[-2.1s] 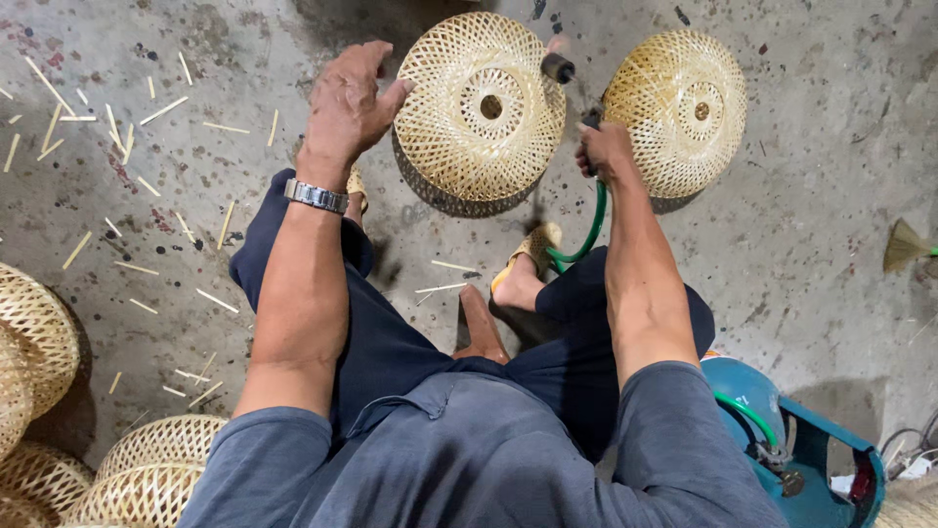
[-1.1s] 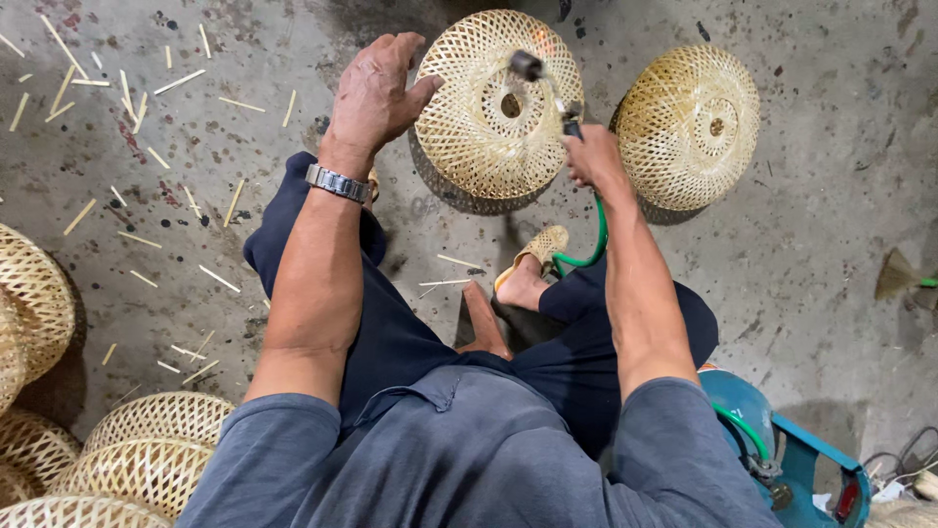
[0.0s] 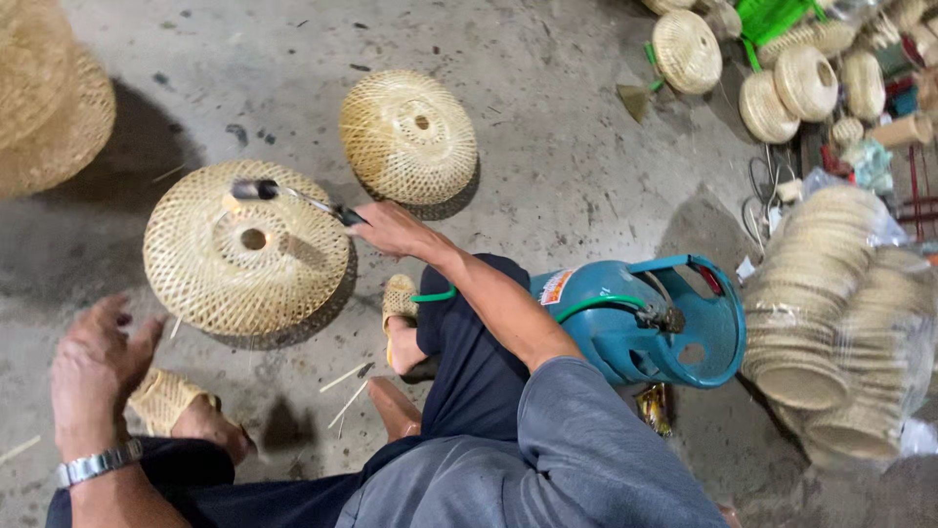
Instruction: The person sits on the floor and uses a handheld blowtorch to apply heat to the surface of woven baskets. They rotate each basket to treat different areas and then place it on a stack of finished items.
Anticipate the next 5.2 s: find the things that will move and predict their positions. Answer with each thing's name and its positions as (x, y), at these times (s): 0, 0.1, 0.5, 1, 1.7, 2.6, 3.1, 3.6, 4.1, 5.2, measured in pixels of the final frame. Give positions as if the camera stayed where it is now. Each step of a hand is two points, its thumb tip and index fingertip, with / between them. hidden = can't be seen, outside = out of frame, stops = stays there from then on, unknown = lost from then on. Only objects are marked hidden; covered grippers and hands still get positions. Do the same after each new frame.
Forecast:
gas blowtorch with green hose: (312, 202) (307, 173) (298, 132) (332, 97) (322, 101) (437, 146) (308, 268) (323, 258) (327, 263) (297, 280)
large round woven bamboo basket: (246, 249) (246, 249) (246, 249) (245, 237) (224, 304) outside outside outside outside outside
left hand: (158, 322)/(119, 305) (188, 333)/(158, 310) (279, 308)/(260, 272) (290, 294)/(247, 247) (280, 343)/(213, 304) outside outside outside outside outside
right hand: (344, 227)/(358, 223) (344, 210)/(356, 215) (330, 180)/(338, 183) (354, 151)/(364, 156) (344, 156)/(354, 161) (449, 228)/(446, 237) (391, 329)/(382, 313) (402, 322)/(391, 310) (393, 330)/(385, 323) (372, 335)/(367, 334)

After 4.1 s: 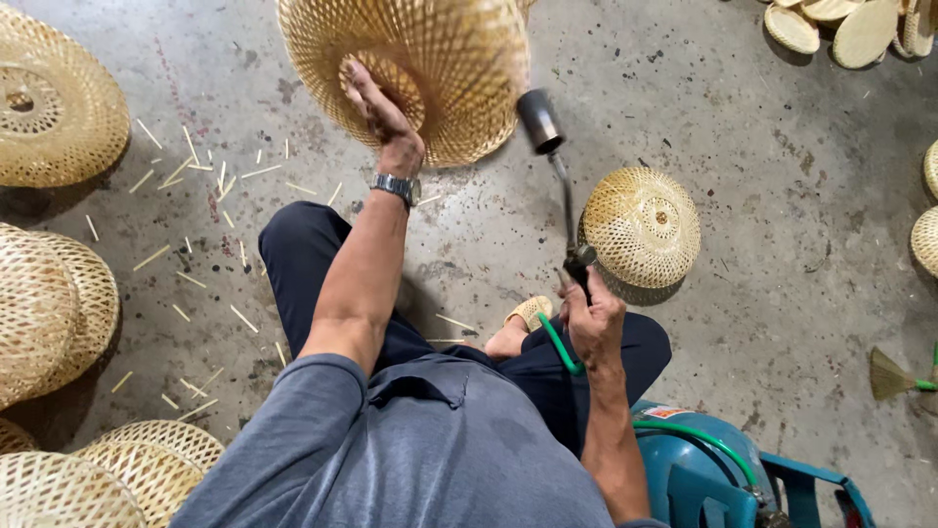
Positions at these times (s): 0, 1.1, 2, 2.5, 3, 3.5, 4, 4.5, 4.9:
gas blowtorch with green hose: (569, 208) (544, 206) (527, 214) (542, 204) (573, 155) (669, 174) (700, 149) (715, 156) (682, 186)
large round woven bamboo basket: (405, 62) (406, 67) (373, 61) (370, 71) (399, 87) (460, 115) (451, 136) (420, 135) (400, 113)
left hand: (351, 70)/(346, 60) (346, 84)/(339, 74) (362, 86)/(334, 85) (397, 99)/(340, 85) (438, 155)/(399, 94) (406, 127)/(404, 77) (359, 121)/(399, 121) (357, 145)/(393, 140) (362, 149)/(396, 141)
right hand: (563, 278)/(560, 274) (548, 271)/(542, 272) (542, 278)/(539, 286) (549, 268)/(545, 275) (595, 225)/(590, 211) (703, 251)/(691, 256) (752, 225)/(737, 232) (763, 225)/(751, 232) (736, 252)/(723, 259)

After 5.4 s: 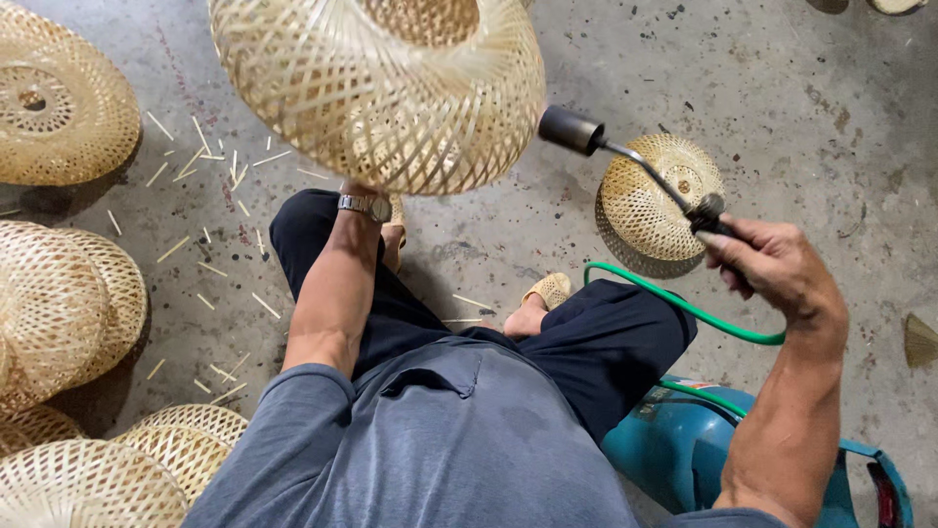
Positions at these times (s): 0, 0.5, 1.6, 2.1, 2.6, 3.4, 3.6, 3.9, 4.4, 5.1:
gas blowtorch with green hose: (654, 176) (626, 175) (630, 94) (676, 109) (608, 172) (599, 89) (590, 98) (572, 172) (605, 155) (564, 187)
large round woven bamboo basket: (378, 66) hidden (427, 83) (390, 93) (399, 90) (414, 86) (410, 85) (384, 86) (354, 64) (309, 53)
right hand: (715, 242)/(703, 243) (687, 240)/(677, 235) (690, 171)/(680, 179) (715, 171)/(711, 196) (664, 239)/(656, 245) (673, 143)/(664, 155) (662, 161)/(654, 173) (650, 219)/(640, 224) (657, 219)/(648, 225) (624, 247)/(614, 251)

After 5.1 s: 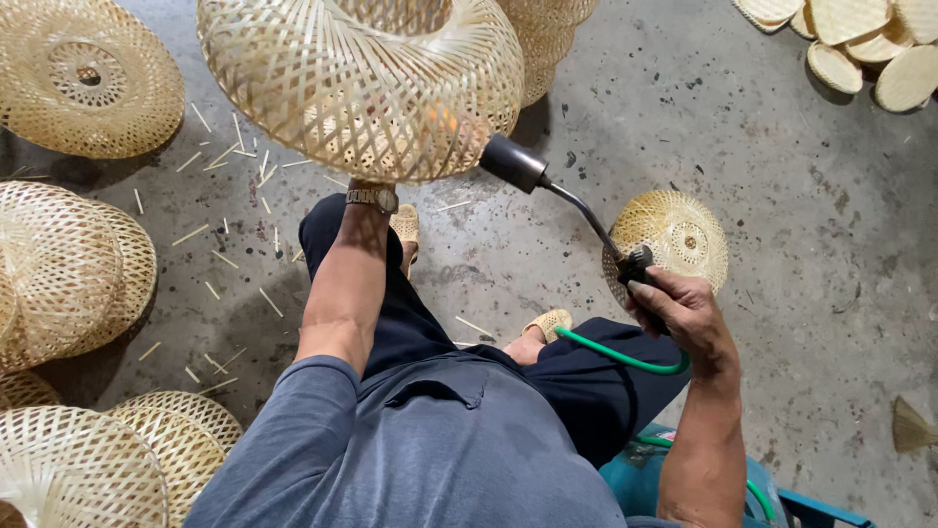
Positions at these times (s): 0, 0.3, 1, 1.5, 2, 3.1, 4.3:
gas blowtorch with green hose: (591, 217) (643, 159) (732, 80) (663, 135) (630, 156) (578, 95) (540, 145)
large round woven bamboo basket: (362, 66) (368, 73) (470, 109) (457, 110) (457, 110) (386, 63) (317, 52)
left hand: (359, 109)/(391, 96) (353, 109)/(387, 96) (386, 111)/(421, 107) (393, 120)/(430, 116) (381, 110)/(411, 102) (297, 65)/(309, 41) (247, 68)/(231, 47)
right hand: (643, 281)/(633, 284) (682, 234)/(667, 237) (768, 158)/(749, 167) (710, 201)/(702, 220) (687, 226)/(674, 232) (654, 167)/(647, 183) (599, 195)/(602, 215)

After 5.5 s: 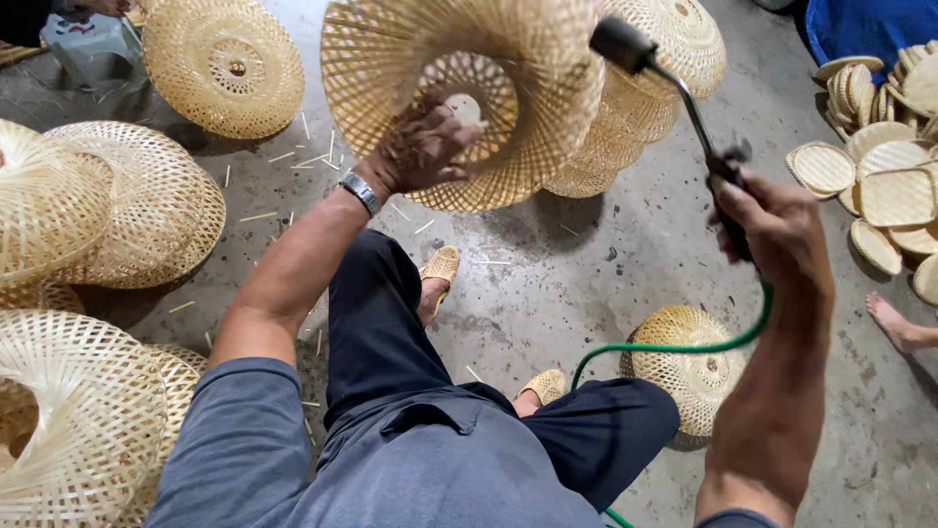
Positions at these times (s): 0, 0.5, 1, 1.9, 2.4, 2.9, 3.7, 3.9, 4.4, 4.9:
gas blowtorch with green hose: (693, 117) (716, 133) (681, 220) hidden hidden hidden (833, 354) (839, 379) (821, 409) (805, 420)
large round woven bamboo basket: (463, 91) (454, 51) (439, 79) (211, 197) hidden hidden hidden hidden hidden hidden
left hand: (471, 179)/(480, 126) (477, 107)/(445, 41) (482, 134)/(453, 54) (317, 222)/(217, 151) unknown
right hand: (728, 189)/(714, 186) (725, 206)/(710, 195) (706, 273)/(693, 291) unknown

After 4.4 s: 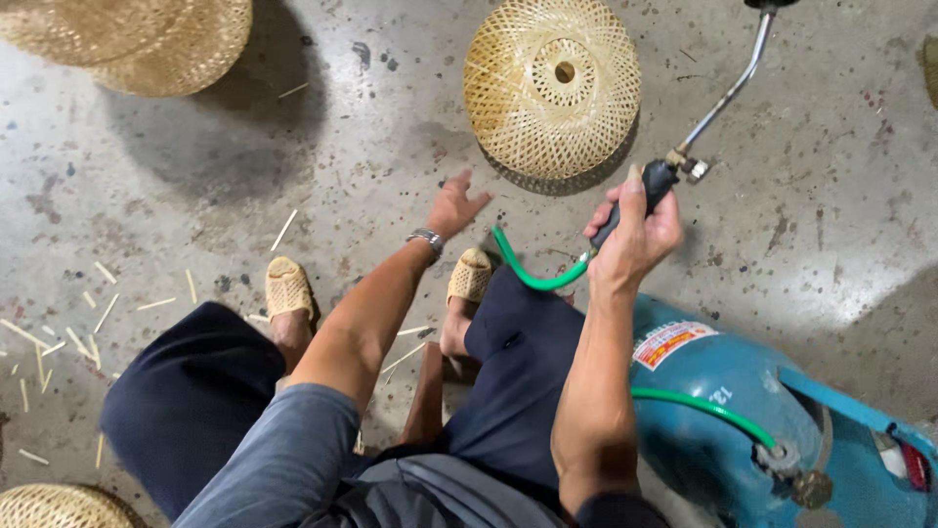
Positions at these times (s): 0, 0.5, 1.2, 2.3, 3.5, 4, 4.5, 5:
gas blowtorch with green hose: (721, 106) (724, 104) (701, 116) (680, 110) (663, 164) (599, 186) (595, 191) (602, 185)
round woven bamboo basket: (553, 88) (553, 88) (437, 130) (340, 135) (210, 170) (328, 210) (329, 220) (252, 234)
left hand: (489, 196)/(468, 170) (563, 149)/(573, 96) (422, 191)/(443, 161) (370, 201)/(356, 203) (230, 256)/(224, 257) (323, 204)/(306, 202) (329, 223)/(295, 213) (318, 251)/(280, 244)
right hand: (636, 176)/(630, 187) (645, 172)/(645, 165) (630, 188)/(629, 187) (625, 187)/(624, 199) (614, 256)/(623, 279) (584, 277)/(600, 270) (581, 283)/(601, 276) (585, 275)/(599, 280)

